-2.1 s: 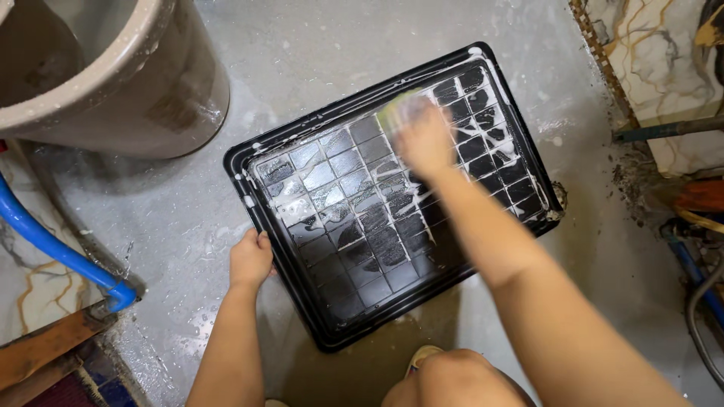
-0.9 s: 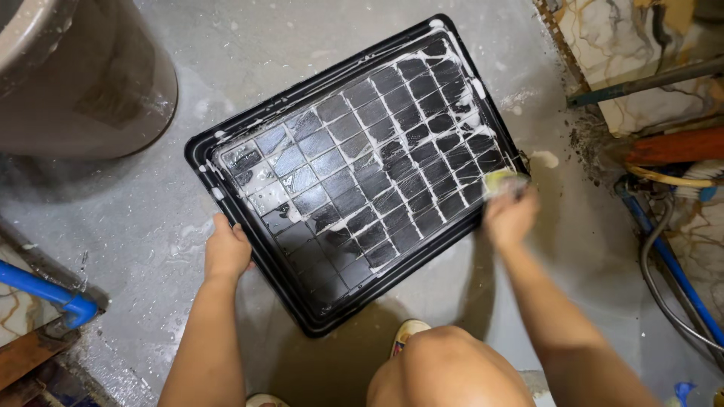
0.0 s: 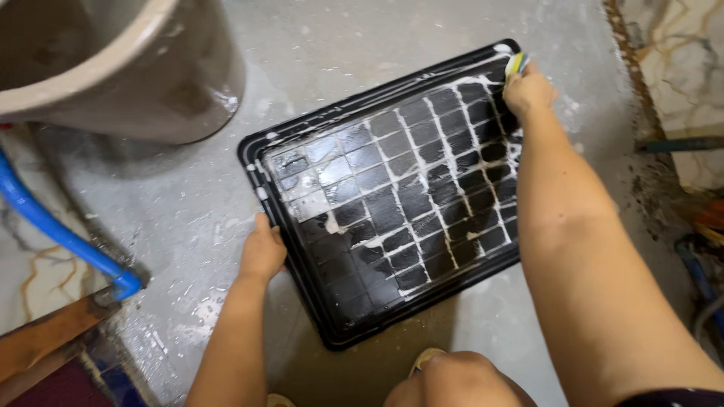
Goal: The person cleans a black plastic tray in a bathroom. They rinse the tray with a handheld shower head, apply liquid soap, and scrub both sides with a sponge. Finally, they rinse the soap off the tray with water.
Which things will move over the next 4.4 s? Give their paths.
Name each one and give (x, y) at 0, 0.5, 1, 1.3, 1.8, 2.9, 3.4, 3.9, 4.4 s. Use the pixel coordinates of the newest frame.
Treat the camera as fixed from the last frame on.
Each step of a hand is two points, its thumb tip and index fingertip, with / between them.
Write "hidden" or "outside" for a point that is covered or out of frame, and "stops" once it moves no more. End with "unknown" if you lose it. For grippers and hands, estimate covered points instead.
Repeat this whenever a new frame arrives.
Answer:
black plastic tray: (402, 194) (431, 213) (441, 220) (445, 211) (380, 193) (394, 202) (396, 186) (412, 185) (410, 179)
yellow-green scrub sponge: (517, 67) (302, 144) (289, 169) (331, 295) (493, 242) (320, 271) (345, 281) (461, 155) (437, 51)
left hand: (278, 229)/(270, 229) (288, 234)/(280, 233) (302, 239)/(296, 237) (305, 233)/(299, 230) (260, 246)/(252, 236) (262, 254)/(255, 243) (271, 238)/(257, 221) (291, 235)/(261, 193) (283, 234)/(252, 192)
right hand: (514, 76)/(521, 69) (299, 161)/(299, 142) (298, 208)/(292, 193) (340, 333)/(326, 306) (497, 254)/(493, 250) (349, 274)/(329, 275) (379, 289)/(367, 282) (455, 186)/(450, 168) (448, 64)/(441, 47)

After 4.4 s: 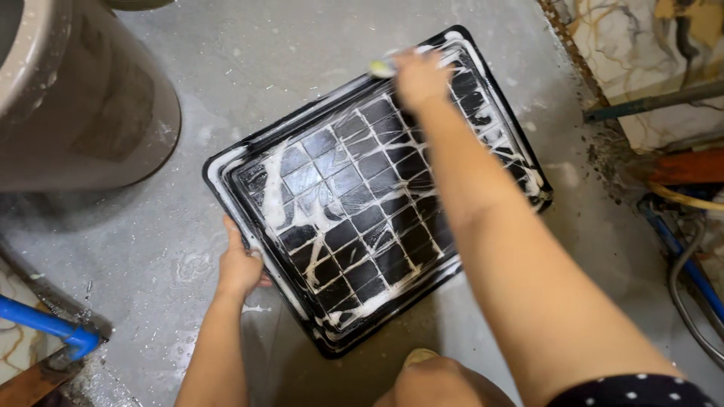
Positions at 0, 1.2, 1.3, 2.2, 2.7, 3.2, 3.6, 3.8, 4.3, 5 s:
black plastic tray: (379, 190) (378, 202) (384, 201) (410, 215) (417, 258) (463, 313) (378, 239) (359, 241) (376, 257) (382, 252)
yellow-green scrub sponge: (390, 67) (445, 226) (491, 182) (299, 201) (545, 248) outside (509, 229) (414, 230) (512, 240) (492, 173)
left hand: (255, 255)/(222, 216) (260, 266)/(231, 231) (268, 267)/(240, 234) (290, 256)/(282, 252) (303, 233)/(314, 226) (417, 357)/(421, 372) (266, 337)/(276, 301) (281, 304)/(240, 286) (270, 290)/(237, 250) (273, 287)/(237, 247)
right hand: (402, 78)/(394, 63) (446, 241)/(447, 238) (485, 195)/(491, 180) (316, 223)/(304, 212) (559, 234)/(557, 211) outside (522, 220)/(522, 204) (412, 248)/(428, 227) (507, 238)/(527, 235) (487, 176)/(495, 171)

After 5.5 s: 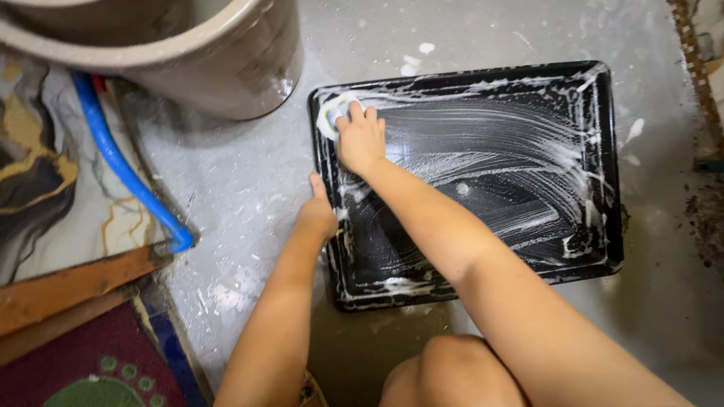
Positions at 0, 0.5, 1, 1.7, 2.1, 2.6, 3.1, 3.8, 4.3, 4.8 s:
black plastic tray: (466, 185) (466, 183) (489, 180) (508, 156) (515, 155) (494, 163) outside stops
yellow-green scrub sponge: (338, 115) (347, 169) (586, 222) (595, 75) (511, 123) (538, 175) (705, 48) stops
left hand: (329, 217)/(306, 170) (325, 211)/(311, 167) (363, 203)/(348, 158) (417, 245)/(425, 179) (423, 242)/(420, 176) (419, 250)/(405, 182) (456, 337)/(434, 273) outside outside outside
right hand: (341, 139)/(340, 132) (354, 189)/(354, 185) (544, 244)/(549, 241) (556, 95)/(570, 93) (466, 170)/(471, 162) (474, 203)/(483, 190) (499, 319)/(500, 304) outside outside unknown

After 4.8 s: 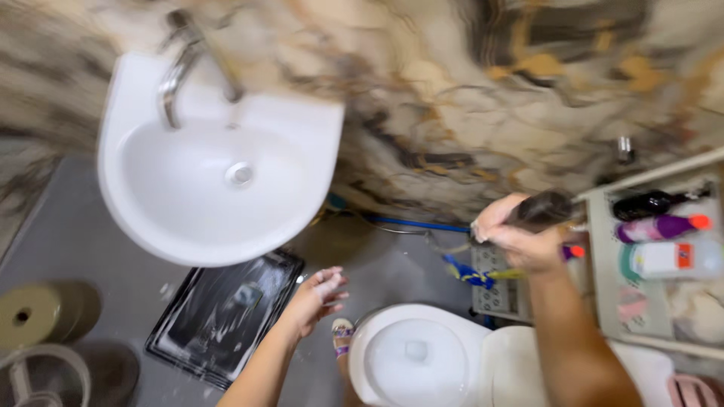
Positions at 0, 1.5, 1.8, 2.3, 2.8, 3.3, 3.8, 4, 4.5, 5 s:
yellow-green scrub sponge: (246, 296) (246, 296) (246, 296) (246, 296) (246, 296) (246, 296) (246, 296) (246, 296) (249, 209) (202, 202)
metal handheld shower head with hose: (529, 216) (66, 300) (81, 262) (97, 256) (98, 254) (90, 265) (93, 259) (101, 257) (93, 258) (84, 260)
left hand: (335, 278)/(339, 272) (85, 285)/(98, 282) (71, 267)/(95, 254) (99, 249)/(115, 243) (101, 245)/(120, 240) (88, 259)/(104, 248) (96, 250)/(113, 245) (103, 250)/(118, 244) (92, 252)/(115, 244) (82, 255)/(106, 246)
right hand: (496, 236)/(495, 226) (92, 306)/(109, 293) (95, 276)/(113, 258) (120, 223)/(117, 237) (104, 227)/(109, 237) (88, 242)/(92, 249) (123, 229)/(127, 239) (104, 223)/(107, 230) (157, 235)/(160, 203) (130, 235)/(108, 195)

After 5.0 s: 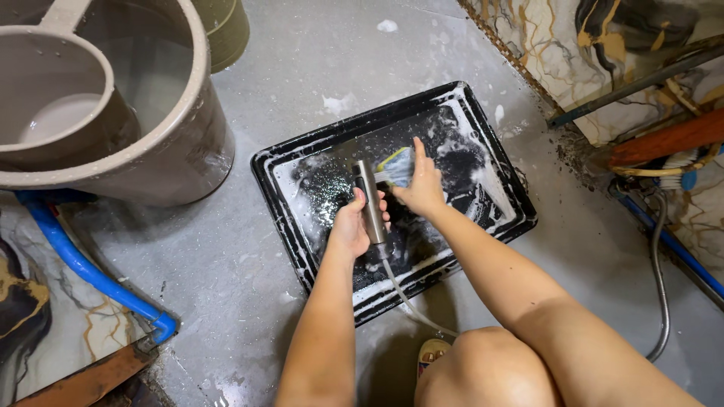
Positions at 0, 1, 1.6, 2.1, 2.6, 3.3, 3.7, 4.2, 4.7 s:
yellow-green scrub sponge: (398, 167) (404, 167) (411, 156) (404, 154) (407, 149) (422, 161) (426, 148) (411, 144) (414, 138)
metal handheld shower head with hose: (370, 203) (381, 196) (388, 197) (380, 183) (390, 183) (393, 186) (401, 193) (380, 179) (389, 177)
left hand: (356, 187)/(382, 195) (369, 177)/(395, 188) (379, 177)/(401, 192) (367, 165)/(391, 175) (380, 163)/(402, 175) (384, 166)/(408, 180) (392, 172)/(414, 188) (372, 158)/(390, 169) (379, 155)/(401, 166)
right hand: (394, 191)/(419, 138) (404, 148)/(392, 146) (424, 133)/(406, 142) (411, 136)/(394, 152) (413, 132)/(390, 149) (403, 133)/(397, 136) (423, 126)/(410, 135) (415, 129)/(401, 143) (418, 125)/(393, 133)

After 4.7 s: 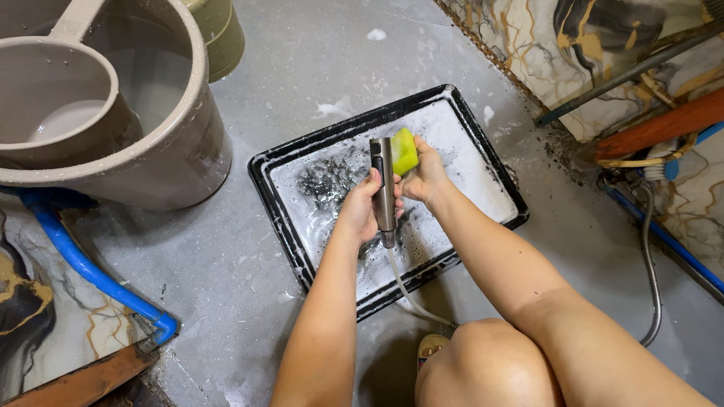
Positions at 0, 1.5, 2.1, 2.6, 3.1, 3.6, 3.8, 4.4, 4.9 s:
yellow-green scrub sponge: (404, 151) (400, 151) (402, 163) (399, 171) (384, 153) (386, 160) (395, 158) (408, 161) (424, 164)
metal handheld shower head with hose: (384, 188) (376, 189) (379, 190) (375, 192) (373, 191) (373, 182) (377, 187) (388, 194) (405, 201)
left hand: (372, 166)/(396, 177) (369, 169)/(389, 178) (368, 168)/(390, 180) (362, 170)/(386, 181) (362, 170)/(384, 180) (360, 162)/(384, 171) (364, 167)/(387, 176) (379, 172)/(401, 184) (399, 178)/(418, 192)
right hand: (415, 135)/(390, 143) (400, 134)/(387, 149) (400, 139)/(389, 138) (381, 153)/(383, 152) (380, 179)/(407, 113) (384, 183)/(405, 116) (392, 170)/(398, 121) (410, 135)/(396, 145) (436, 142)/(423, 139)

